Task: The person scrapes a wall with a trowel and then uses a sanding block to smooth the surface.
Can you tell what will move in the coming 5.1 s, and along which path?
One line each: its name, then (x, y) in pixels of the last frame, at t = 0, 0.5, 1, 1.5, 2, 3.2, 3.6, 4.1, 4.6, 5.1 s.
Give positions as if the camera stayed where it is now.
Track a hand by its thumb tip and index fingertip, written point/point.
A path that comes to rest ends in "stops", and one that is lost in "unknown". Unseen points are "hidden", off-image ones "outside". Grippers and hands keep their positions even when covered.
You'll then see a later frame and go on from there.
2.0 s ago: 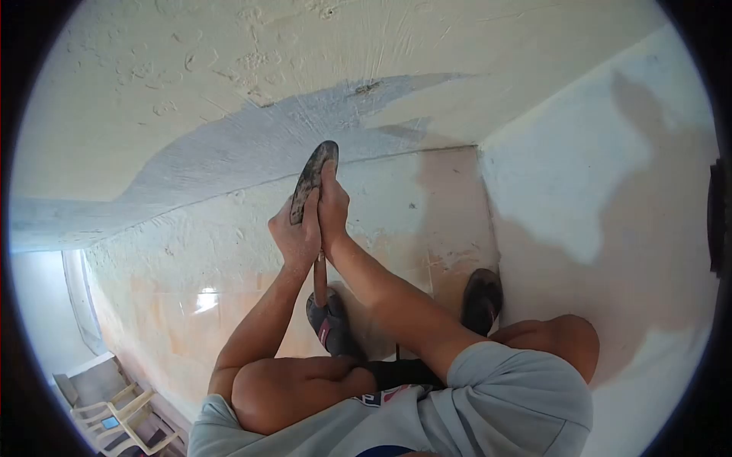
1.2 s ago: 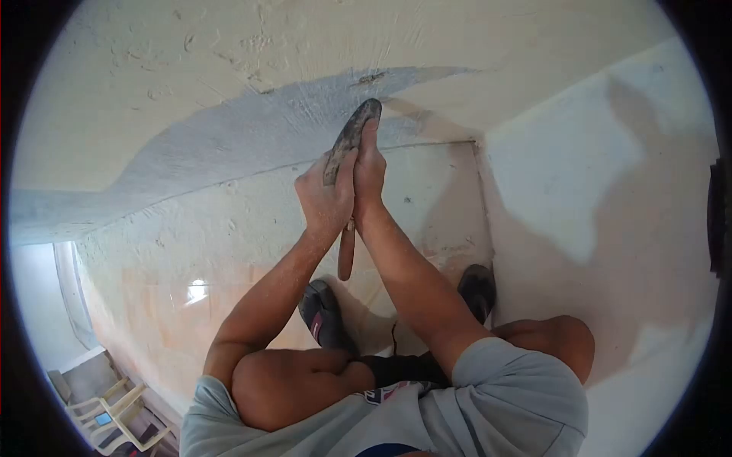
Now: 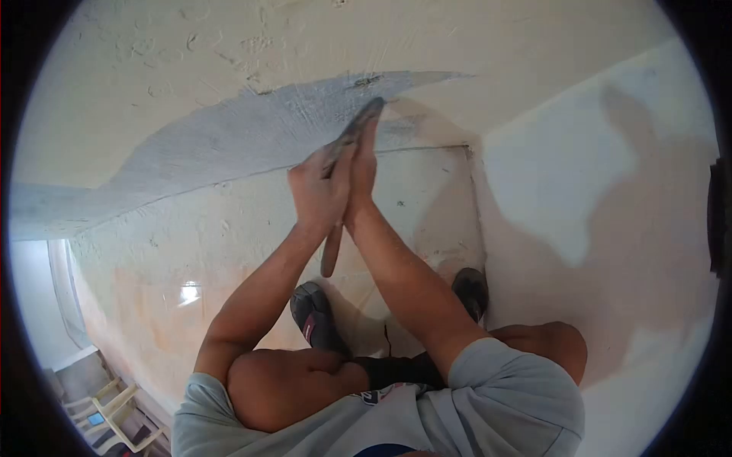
metal trowel with wooden handle: (347, 139) (341, 141) (322, 155) (340, 139) (344, 133) (358, 129) (314, 163) (305, 163) (303, 155) (309, 152)
left hand: (348, 149)/(342, 149) (343, 154)/(339, 160) (324, 161)/(319, 167) (344, 148)/(338, 151) (342, 149)/(334, 154) (362, 139)/(350, 145) (316, 170)/(310, 172) (312, 169)/(305, 170) (309, 161)/(300, 170) (313, 160)/(305, 166)
right hand: (372, 123)/(336, 139) (373, 121)/(340, 144) (345, 132)/(318, 154) (374, 119)/(340, 138) (363, 122)/(334, 143) (392, 112)/(357, 132) (338, 142)/(310, 160) (332, 142)/(301, 161) (329, 133)/(301, 157) (334, 136)/(302, 158)

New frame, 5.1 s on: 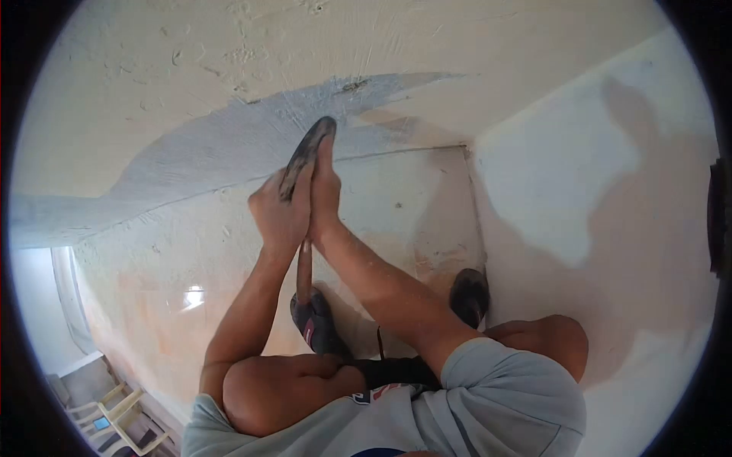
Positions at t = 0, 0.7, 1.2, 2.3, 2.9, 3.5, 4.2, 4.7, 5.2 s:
metal trowel with wooden handle: (302, 158) (310, 157) (304, 159) (312, 159) (315, 159) (333, 142) (378, 129) (382, 124) (373, 115)
left hand: (305, 166)/(298, 172) (315, 167)/(305, 167) (310, 169)/(302, 172) (319, 168)/(309, 170) (321, 170)/(310, 170) (339, 153)/(329, 154) (379, 139)/(369, 140) (379, 134)/(372, 130) (374, 125)/(360, 129)
right hand: (326, 141)/(296, 163) (338, 138)/(307, 158) (334, 140)/(298, 164) (343, 142)/(307, 156) (351, 139)/(310, 161) (360, 129)/(326, 147) (404, 119)/(363, 134) (404, 117)/(361, 127) (402, 110)/(357, 119)

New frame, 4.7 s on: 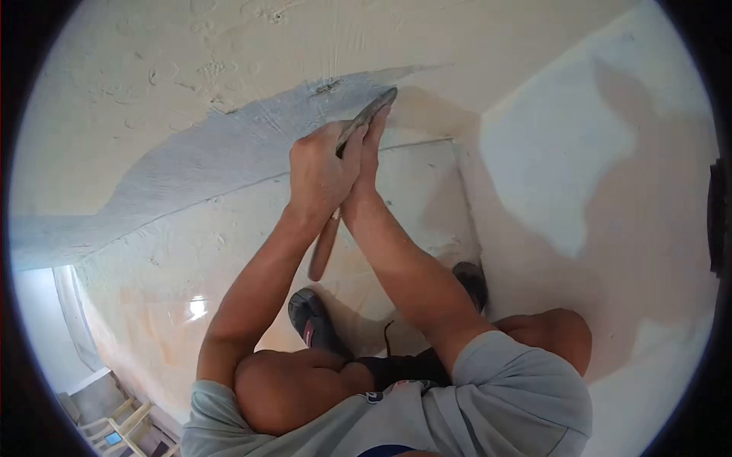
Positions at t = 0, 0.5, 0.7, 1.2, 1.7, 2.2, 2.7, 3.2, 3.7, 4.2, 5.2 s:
metal trowel with wooden handle: (360, 122) (350, 114) (355, 115) (322, 125) (383, 98) (350, 208) (365, 175) (411, 150) (448, 125) (467, 130) (355, 146)
left hand: (357, 132)/(350, 129) (350, 124)/(338, 129) (359, 126)/(346, 131) (325, 135)/(314, 148) (378, 114)/(368, 114) (326, 184)/(338, 193) (336, 158)/(347, 172) (388, 133)/(407, 150) (424, 111)/(450, 130) (443, 115)/(469, 134) (344, 143)/(380, 146)
right hand: (383, 113)/(340, 127) (380, 106)/(335, 120) (383, 106)/(336, 115) (349, 116)/(309, 135) (400, 96)/(362, 103) (340, 196)/(344, 199) (370, 163)/(365, 160) (420, 144)/(419, 133) (456, 121)/(453, 113) (475, 124)/(469, 114) (363, 148)/(366, 146)

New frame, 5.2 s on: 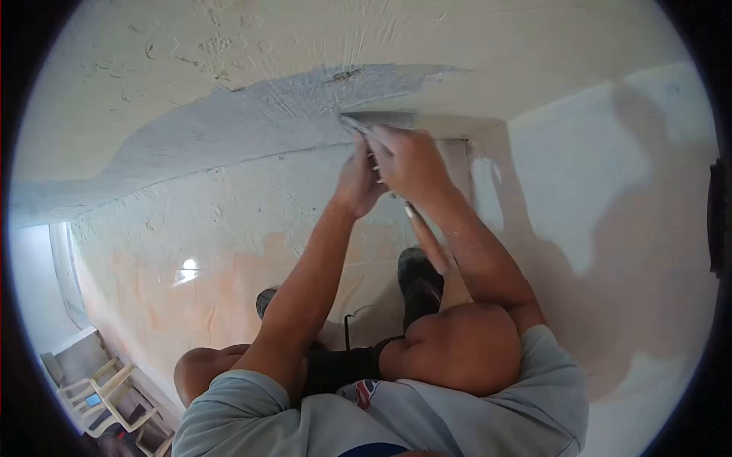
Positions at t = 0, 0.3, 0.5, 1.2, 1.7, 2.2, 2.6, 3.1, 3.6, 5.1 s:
metal trowel with wooden handle: (366, 137) (485, 142) (377, 126) (388, 123) (473, 133) (434, 131) (330, 133) (406, 117) (452, 143) (490, 143)
left hand: (356, 132)/(392, 139) (459, 120)/(483, 147) (364, 122)/(403, 131) (373, 117)/(410, 130) (450, 115)/(473, 141) (414, 125)/(440, 146) (332, 137)/(373, 139) (392, 116)/(426, 132) (435, 134)/(461, 150) (473, 131)/(484, 154)
right hand: (375, 142)/(379, 140) (496, 146)/(492, 130) (387, 127)/(389, 126) (399, 126)/(399, 119) (474, 135)/(476, 124) (441, 139)/(445, 137) (342, 141)/(354, 142) (406, 123)/(414, 125) (460, 148)/(459, 143) (494, 149)/(499, 149)

